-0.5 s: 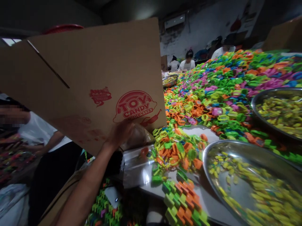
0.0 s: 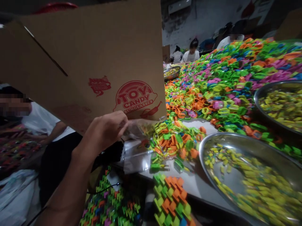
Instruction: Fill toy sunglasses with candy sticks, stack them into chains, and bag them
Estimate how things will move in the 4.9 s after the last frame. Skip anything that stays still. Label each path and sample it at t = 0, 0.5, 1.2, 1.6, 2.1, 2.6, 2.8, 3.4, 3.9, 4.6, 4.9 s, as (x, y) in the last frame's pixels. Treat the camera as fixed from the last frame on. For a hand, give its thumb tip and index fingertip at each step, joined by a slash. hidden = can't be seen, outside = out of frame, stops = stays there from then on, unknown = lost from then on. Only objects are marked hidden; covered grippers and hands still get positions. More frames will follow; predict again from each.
stacked chain of colorful toy sunglasses: hidden (163, 217) (150, 210) stops
clear plastic bag: (140, 130) (153, 162) (150, 164) (154, 165) (159, 169) (146, 162) (144, 165) (150, 169) (152, 175) (153, 173) (151, 172)
left hand: (127, 123)/(124, 126) (152, 174)/(145, 172) (150, 173)/(146, 175) (151, 176)/(152, 177) (146, 172)/(146, 176) (127, 171)/(132, 168) (122, 169)/(125, 167) (142, 179)/(139, 184) (143, 192)/(143, 196) (136, 196)/(137, 187) (133, 191)/(138, 184)

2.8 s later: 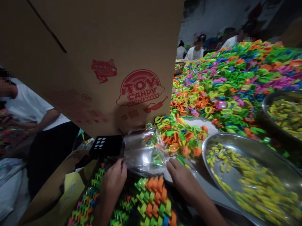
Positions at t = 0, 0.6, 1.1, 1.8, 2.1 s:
clear plastic bag: (146, 160) (151, 165) (152, 171) (154, 169) (152, 167)
left hand: (123, 163)/(125, 161) (142, 174)/(139, 179) (143, 187)/(142, 191) (136, 190)/(137, 181) (133, 186)/(138, 179)
right hand: (171, 167)/(167, 172) (163, 163)/(166, 173) (168, 173)/(170, 181) (174, 178)/(171, 170) (165, 171)/(164, 171)

